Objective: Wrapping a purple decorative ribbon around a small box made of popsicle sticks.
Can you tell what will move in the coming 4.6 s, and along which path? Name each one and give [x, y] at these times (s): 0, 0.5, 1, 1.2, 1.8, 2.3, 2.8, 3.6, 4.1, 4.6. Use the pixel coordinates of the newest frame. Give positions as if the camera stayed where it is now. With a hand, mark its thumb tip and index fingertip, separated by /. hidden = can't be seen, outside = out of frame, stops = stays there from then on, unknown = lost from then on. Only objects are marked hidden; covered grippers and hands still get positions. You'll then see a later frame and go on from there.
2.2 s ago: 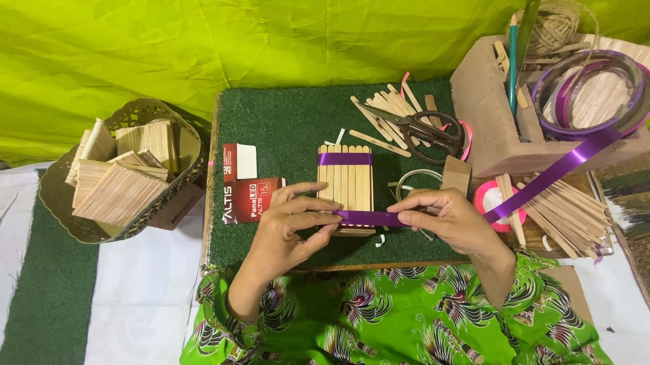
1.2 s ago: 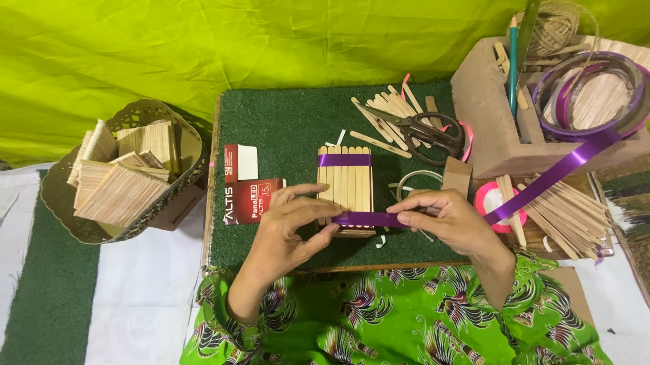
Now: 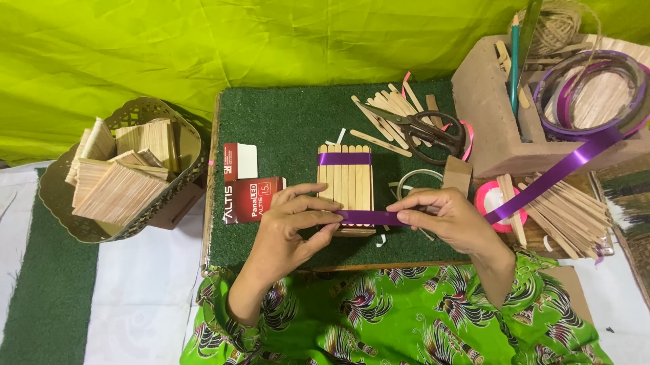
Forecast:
left hand: [335, 225]/[340, 223] [335, 225]/[340, 225] [335, 224]/[342, 224] [335, 224]/[342, 224] [338, 233]/[342, 215] [347, 240]/[336, 204] [351, 241]/[341, 204] [339, 224]/[340, 202] stops
right hand: [399, 219]/[390, 209] [400, 219]/[390, 210] [401, 219]/[390, 210] [401, 219]/[390, 209] [401, 218]/[391, 208] [402, 218]/[389, 211] [402, 217]/[389, 211] [399, 216]/[384, 199] [378, 226]/[369, 205] [355, 232]/[343, 213]

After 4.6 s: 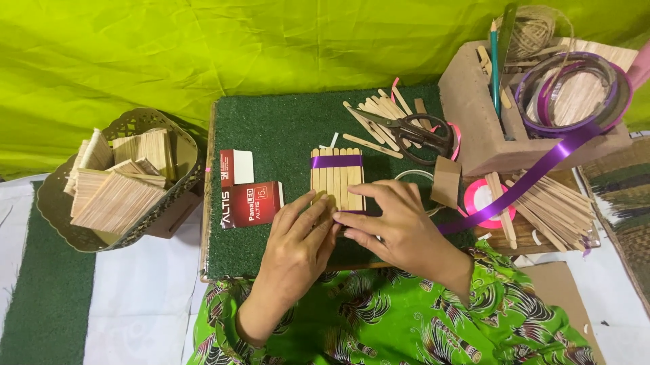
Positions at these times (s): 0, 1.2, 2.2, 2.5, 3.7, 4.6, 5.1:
left hand: [333, 227]/[333, 209] [331, 222]/[338, 213] [334, 241]/[336, 221] [337, 234]/[339, 217] [328, 227]/[337, 220] [342, 227]/[345, 219] [346, 223]/[346, 226]
right hand: [349, 235]/[337, 216] [362, 222]/[352, 217] stops

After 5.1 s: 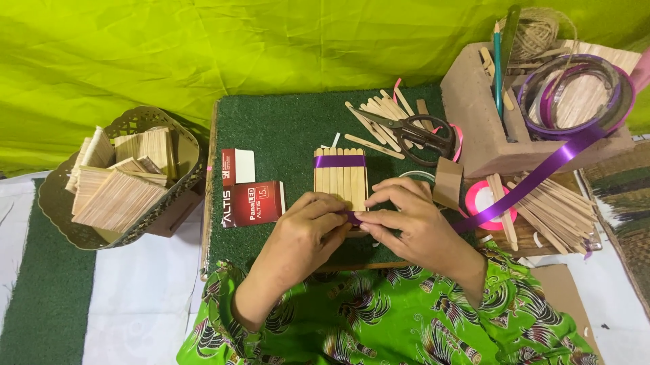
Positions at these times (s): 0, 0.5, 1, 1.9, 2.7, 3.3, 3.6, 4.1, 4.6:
left hand: [347, 221]/[348, 224] [348, 223]/[358, 219] [353, 222]/[358, 217] [354, 224]/[362, 211] [349, 231]/[339, 203] [359, 248]/[330, 207] [350, 246]/[329, 206] [349, 244]/[329, 206] [346, 243]/[319, 202]
right hand: [364, 222]/[356, 219] [380, 226]/[375, 211] [380, 224]/[375, 214] [372, 227]/[366, 224] [366, 244]/[353, 216] [354, 252]/[344, 210] [346, 260]/[337, 208] [359, 259]/[354, 207] [360, 259]/[354, 207]

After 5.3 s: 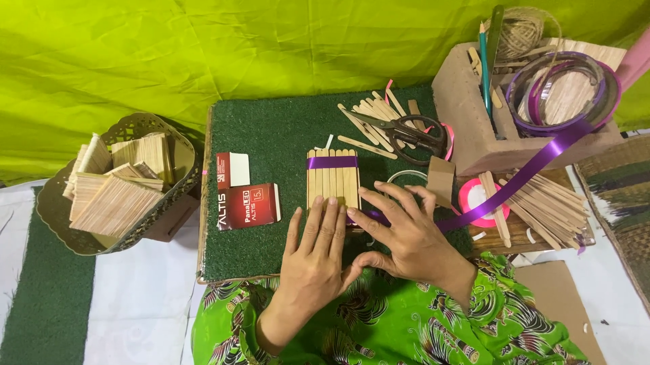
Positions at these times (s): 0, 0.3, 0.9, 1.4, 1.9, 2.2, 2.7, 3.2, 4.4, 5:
left hand: [368, 255]/[341, 207] [367, 252]/[339, 206] [363, 247]/[339, 206] [345, 231]/[339, 201] [343, 229]/[342, 204] [345, 230]/[343, 204] [341, 235]/[343, 203] [333, 235]/[342, 203] [343, 232]/[341, 203] [344, 232]/[342, 206]
right hand: [353, 260]/[351, 209] [353, 260]/[351, 207] [357, 258]/[348, 210] [357, 244]/[356, 207] [361, 234]/[356, 210] [362, 234]/[360, 206] [358, 231]/[355, 211] [358, 228]/[354, 212] [365, 250]/[374, 231] [358, 239]/[365, 226]

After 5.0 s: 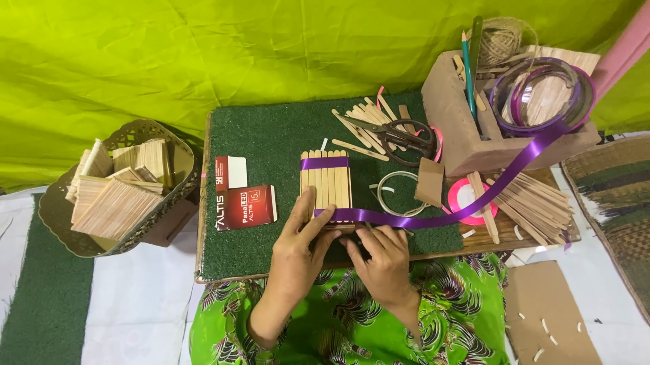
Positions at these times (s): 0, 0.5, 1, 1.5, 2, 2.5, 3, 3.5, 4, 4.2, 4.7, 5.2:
popsicle stick box: [326, 191] [325, 190] [330, 184] [325, 177] [328, 181] [333, 189] [329, 195] [326, 195] stops
long purple satin ribbon: [461, 215] [460, 206] [462, 210] [458, 198] [456, 199] [457, 198] [457, 198] [455, 197] [451, 198] [450, 198] [451, 188] [453, 191]
left hand: [334, 234]/[332, 208] [332, 236]/[328, 207] [335, 230]/[335, 202] [332, 219]/[328, 193] [326, 224]/[306, 196] [332, 238]/[317, 212] [322, 242]/[307, 220] [316, 242]/[296, 215] [313, 244]/[295, 215] [311, 244]/[294, 216] [315, 242]/[292, 213] [316, 241]/[288, 213]
right hand: [348, 241]/[355, 228] [348, 240]/[357, 222] [353, 236]/[360, 219] [350, 226]/[353, 213] [352, 220]/[350, 206] [361, 232]/[357, 213] [358, 236]/[350, 219] [359, 238]/[361, 222] [365, 214]/[361, 205] [367, 216]/[360, 202] [364, 202]/[357, 190] [368, 205]/[362, 196]

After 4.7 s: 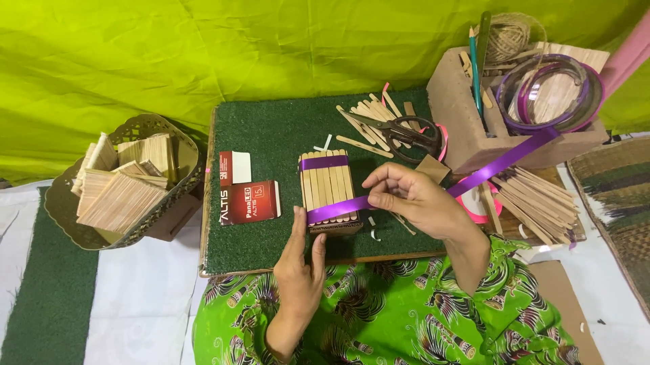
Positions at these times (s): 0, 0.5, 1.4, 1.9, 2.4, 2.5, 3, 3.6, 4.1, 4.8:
left hand: [321, 239]/[298, 210] [322, 238]/[294, 210] [323, 234]/[309, 209] [323, 234]/[311, 210] [324, 235]/[311, 209] [325, 234]/[312, 210] [325, 234]/[316, 213] [326, 220]/[329, 214] [323, 222]/[326, 219] [351, 232]/[346, 212]
right hand: [372, 200]/[365, 188] [375, 204]/[369, 194] [375, 207]/[370, 198] [374, 209]/[369, 199] [374, 211]/[370, 201] stops

